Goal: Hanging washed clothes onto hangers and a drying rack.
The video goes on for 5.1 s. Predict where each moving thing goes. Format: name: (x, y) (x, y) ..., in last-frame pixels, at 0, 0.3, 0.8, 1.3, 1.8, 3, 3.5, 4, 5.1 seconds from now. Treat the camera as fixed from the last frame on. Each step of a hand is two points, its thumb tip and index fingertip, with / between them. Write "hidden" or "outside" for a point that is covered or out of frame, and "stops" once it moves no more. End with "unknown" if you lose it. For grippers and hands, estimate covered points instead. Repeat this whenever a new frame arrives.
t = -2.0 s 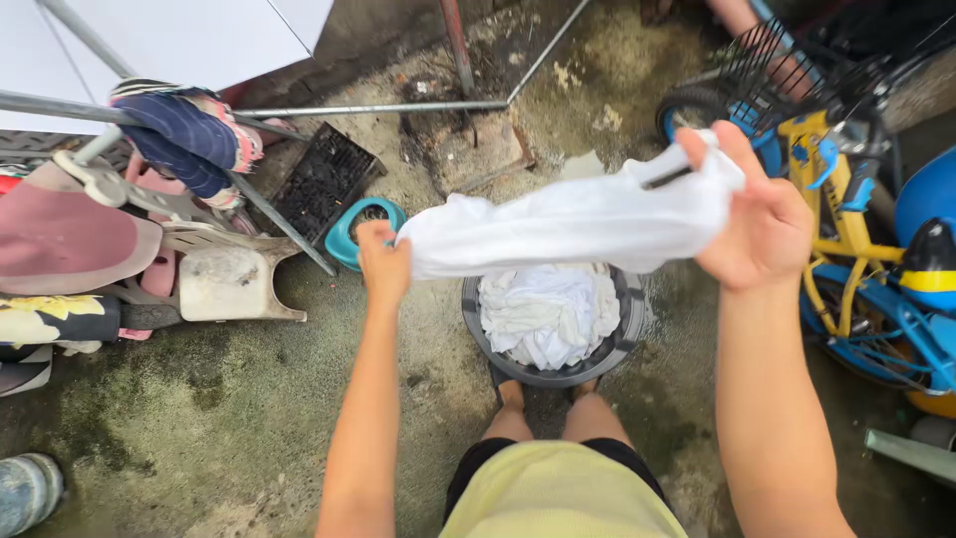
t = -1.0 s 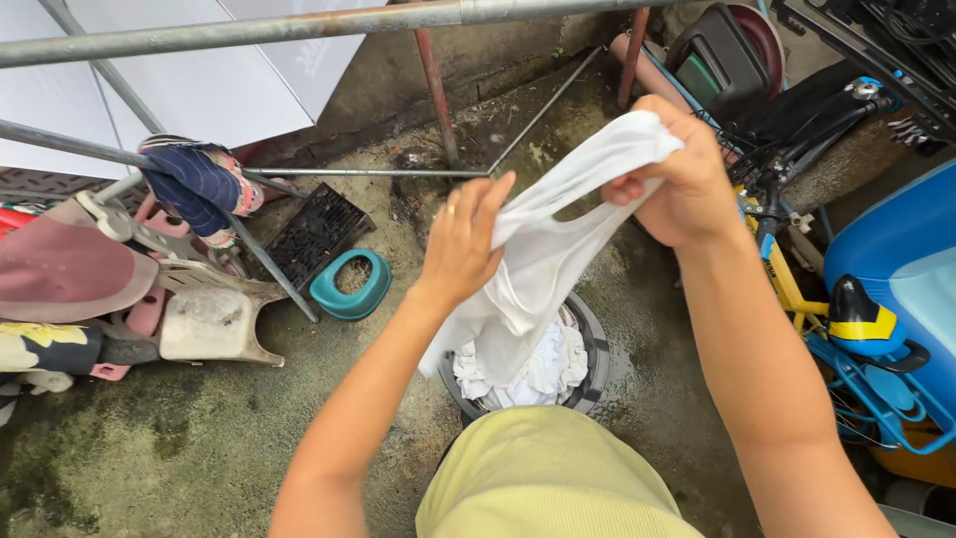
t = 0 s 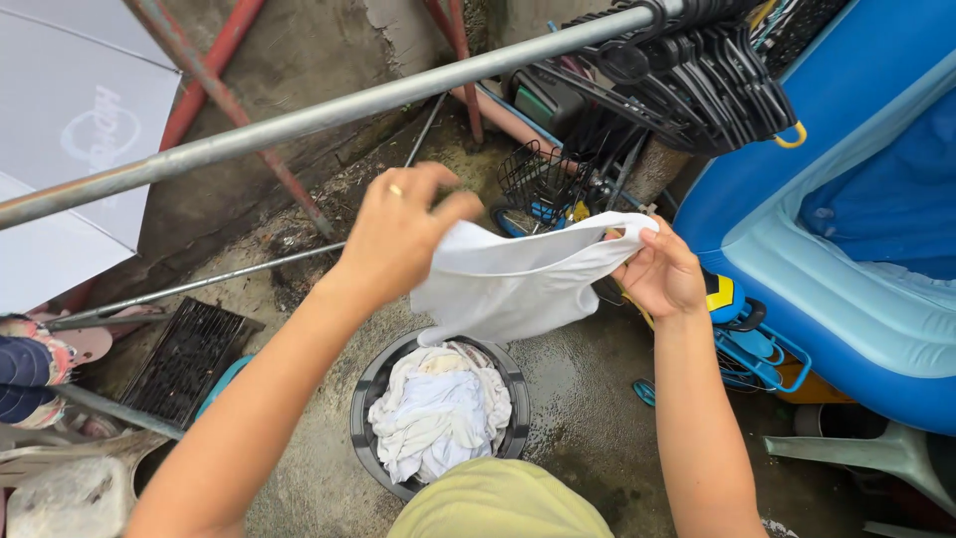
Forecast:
white tank top: (515, 284) (522, 276) (441, 268) (436, 263) (452, 275) (339, 302) (171, 372) (59, 404) (98, 336)
black plastic hanger: hidden hidden (609, 101) (607, 110) (629, 91) (250, 207) outside outside hidden
left hand: (431, 226)/(461, 200) (453, 252)/(468, 237) (408, 233)/(427, 208) (391, 215)/(412, 189) (399, 219)/(419, 191) (226, 265)/(201, 261) (6, 412)/outside outside (401, 433)/(393, 426)
right hand: (648, 233)/(633, 219) (664, 212)/(658, 216) (647, 113)/(647, 106) (625, 107)/(631, 107) (650, 88)/(655, 84) (382, 252)/(358, 243) (248, 284)/(215, 295) (39, 313)/(16, 278) (469, 352)/(473, 347)

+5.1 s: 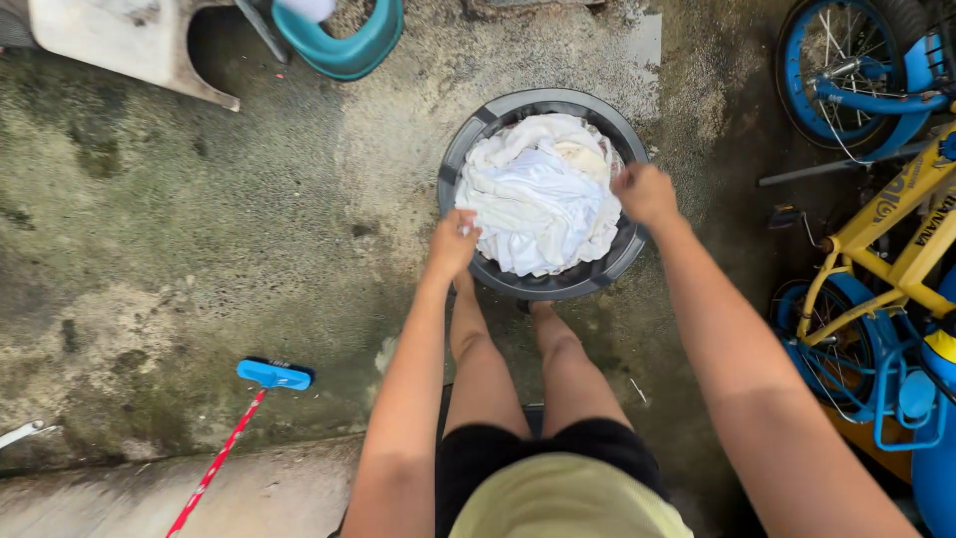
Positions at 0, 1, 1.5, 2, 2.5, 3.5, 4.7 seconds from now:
off-white small shirt: (515, 212) (524, 209) (649, 260) (758, 470) outside outside outside
left hand: (479, 229)/(473, 213) (556, 262)/(548, 218) (597, 211)/(632, 186) (809, 434)/(797, 379) outside outside outside
right hand: (613, 185)/(621, 181) (575, 237)/(577, 253) (657, 311)/(669, 268) (781, 387)/(836, 380) outside outside outside

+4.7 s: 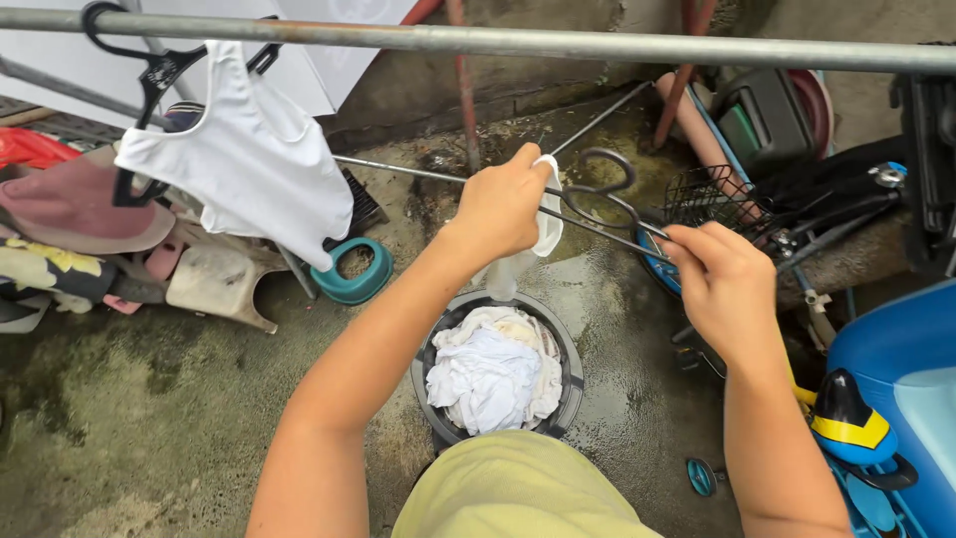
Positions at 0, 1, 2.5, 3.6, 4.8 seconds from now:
off-white small shirt: (530, 239) (312, 302) (373, 290) (352, 195) (334, 186)
white T-shirt: (485, 377) (485, 377) (485, 377) (485, 377) (514, 379)
black plastic hanger: (590, 206) (273, 262) (402, 245) hidden hidden
left hand: (523, 211)/(534, 183) (306, 278)/(291, 277) (312, 187)/(290, 147) (419, 248)/(397, 212) (485, 427)/(490, 434)
right hand: (668, 243)/(672, 233) (497, 208)/(489, 209) (549, 251)/(548, 234) (364, 157)/(369, 132) (514, 408)/(516, 397)

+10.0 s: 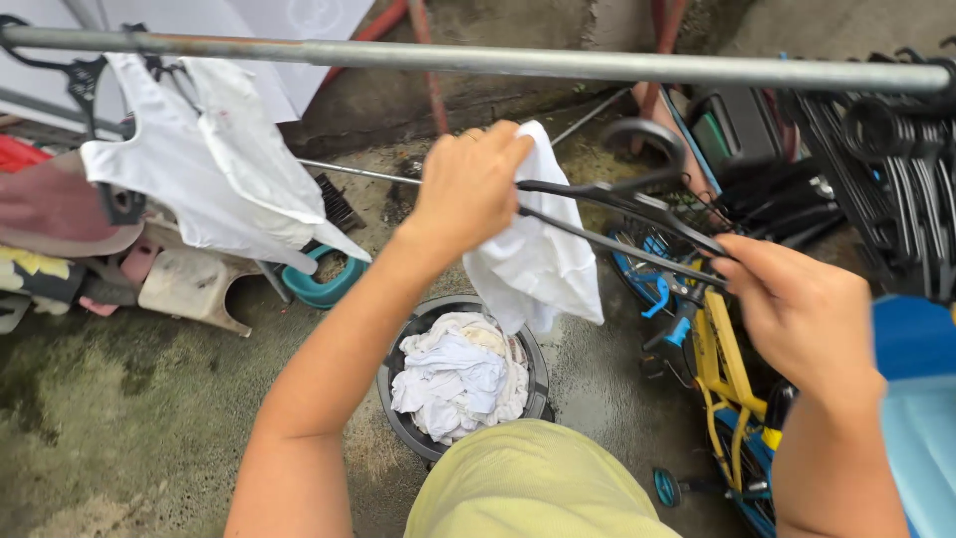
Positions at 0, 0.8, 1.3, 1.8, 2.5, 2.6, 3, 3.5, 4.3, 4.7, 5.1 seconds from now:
white T-shirt: (538, 254) (481, 234) (462, 273) (483, 278) (507, 306) (525, 298) (547, 269) (438, 192) (393, 245) stops
white garment with red and navy stripes: (448, 366) (448, 366) (448, 366) (448, 366) (448, 366) (448, 366) (448, 366) (448, 366) (448, 366) (448, 366) (411, 377)
black plastic hanger: (620, 202) (563, 166) (444, 186) (393, 241) (484, 240) (500, 225) (513, 171) (375, 122) hidden hidden hidden
left hand: (498, 185)/(519, 156) (496, 185)/(492, 142) (400, 217)/(372, 204) (361, 266)/(352, 268) (441, 259)/(431, 230) (422, 270)/(429, 191) (373, 250)/(352, 179) (444, 268)/(412, 204) (501, 453)/(491, 446) (518, 457)/(512, 451) (511, 455)/(508, 448)
right hand: (726, 263)/(729, 243) (646, 197)/(646, 188) (574, 243)/(566, 221) (621, 225)/(624, 208) (591, 268)/(582, 242) (615, 259)/(611, 234) (609, 239)/(598, 198) (417, 175)/(394, 136) (537, 382)/(536, 375) (526, 392)/(520, 388) (510, 370)/(500, 367)

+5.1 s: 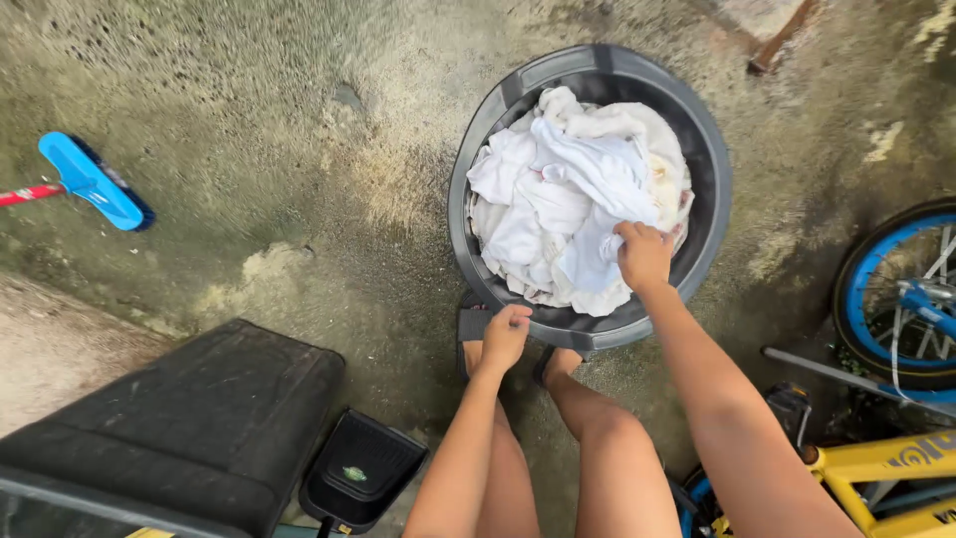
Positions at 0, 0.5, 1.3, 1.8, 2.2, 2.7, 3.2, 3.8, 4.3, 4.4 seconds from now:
white garment with red and navy stripes: (600, 194) (891, 382) outside outside outside hidden outside outside outside outside
left hand: (529, 324)/(530, 312) (675, 356)/(704, 303) outside outside (844, 412)/(820, 359) unknown
right hand: (624, 246)/(616, 231) outside outside outside/(873, 487) unknown

